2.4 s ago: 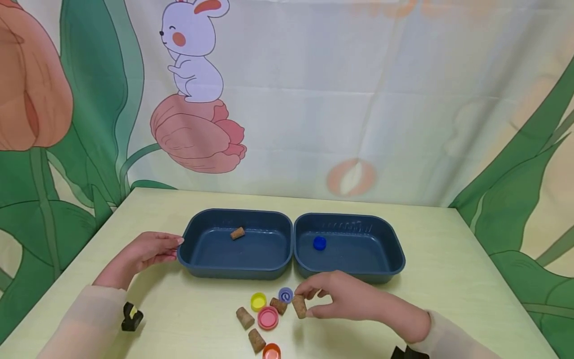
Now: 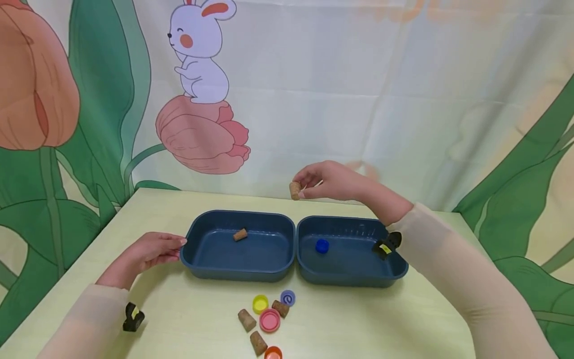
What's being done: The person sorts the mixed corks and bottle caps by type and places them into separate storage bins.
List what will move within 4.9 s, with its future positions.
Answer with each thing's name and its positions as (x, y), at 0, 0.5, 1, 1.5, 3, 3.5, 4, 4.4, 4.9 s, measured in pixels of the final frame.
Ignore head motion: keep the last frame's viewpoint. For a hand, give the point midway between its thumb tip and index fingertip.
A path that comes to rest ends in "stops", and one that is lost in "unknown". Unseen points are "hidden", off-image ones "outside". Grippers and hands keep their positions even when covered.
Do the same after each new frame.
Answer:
light brown cork: (295, 189) (286, 185) (275, 188) (266, 196) (251, 224) (248, 232) (249, 238) (250, 240) (249, 246)
right hand: (290, 189) (282, 183) (271, 187) (263, 194) (249, 217) (245, 227) (246, 232) (246, 234) (247, 239)

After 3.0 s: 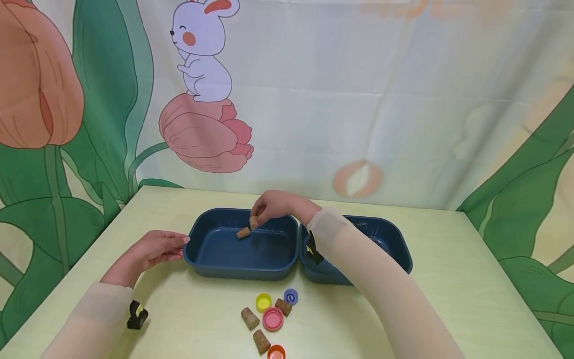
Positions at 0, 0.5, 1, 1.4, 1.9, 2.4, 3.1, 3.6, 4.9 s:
light brown cork: (254, 222) (251, 231) (252, 237) (252, 239) (252, 244) stops
right hand: (252, 216) (248, 225) (249, 231) (249, 233) (249, 238) (253, 240) (253, 233) (255, 217) (285, 222)

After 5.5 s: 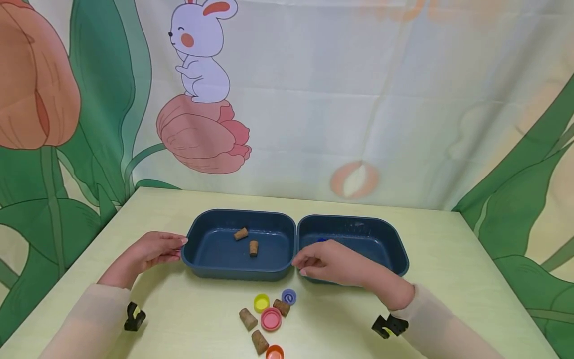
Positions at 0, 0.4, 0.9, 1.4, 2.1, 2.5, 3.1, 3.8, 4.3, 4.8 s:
lavender bottle cap: (289, 296) (289, 296) (289, 296) (289, 296) (289, 296) (290, 297) (302, 304) (329, 304) (346, 301) (361, 291)
right hand: (290, 261) (290, 280) (286, 282) (283, 282) (284, 284) (285, 285) (297, 289) (319, 293) (333, 290) (346, 282)

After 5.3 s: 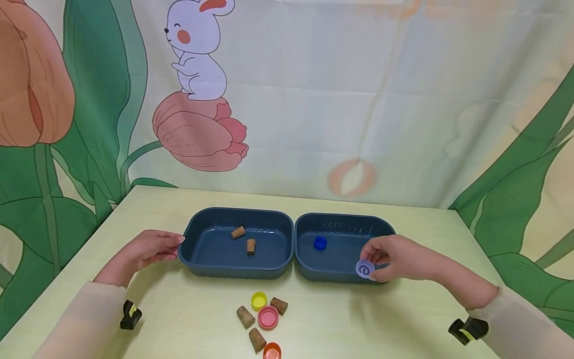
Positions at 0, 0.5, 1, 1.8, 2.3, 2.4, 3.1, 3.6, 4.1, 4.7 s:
lavender bottle cap: (364, 268) (360, 238) (354, 222) (346, 220) (343, 225) (342, 226) (343, 238) (341, 242) (338, 243) (336, 245)
right hand: (350, 262) (347, 235) (342, 220) (334, 217) (331, 221) (331, 221) (331, 232) (329, 235) (327, 237) (325, 238)

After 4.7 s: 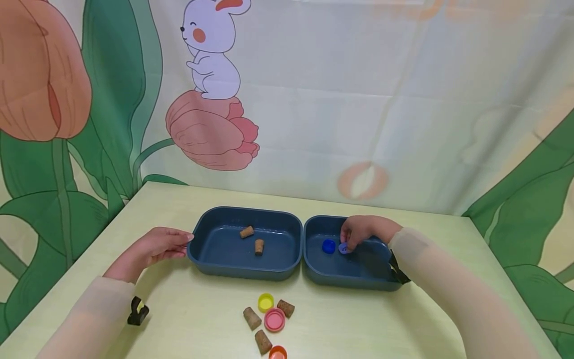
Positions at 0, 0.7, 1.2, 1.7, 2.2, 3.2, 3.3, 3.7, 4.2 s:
right hand: (333, 241) (334, 242) (334, 239) (338, 231) (350, 220) (322, 260) (317, 265) (299, 277) (289, 285)

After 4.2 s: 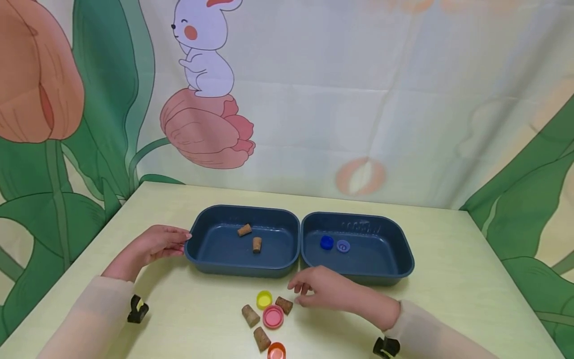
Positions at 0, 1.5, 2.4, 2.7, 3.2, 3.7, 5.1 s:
brown cork: (284, 304) (284, 304) (289, 298) (292, 285) (294, 252) (291, 217) (250, 208)
right hand: (287, 282) (279, 292) (285, 285) (289, 275) (291, 245) (288, 213) (253, 203)

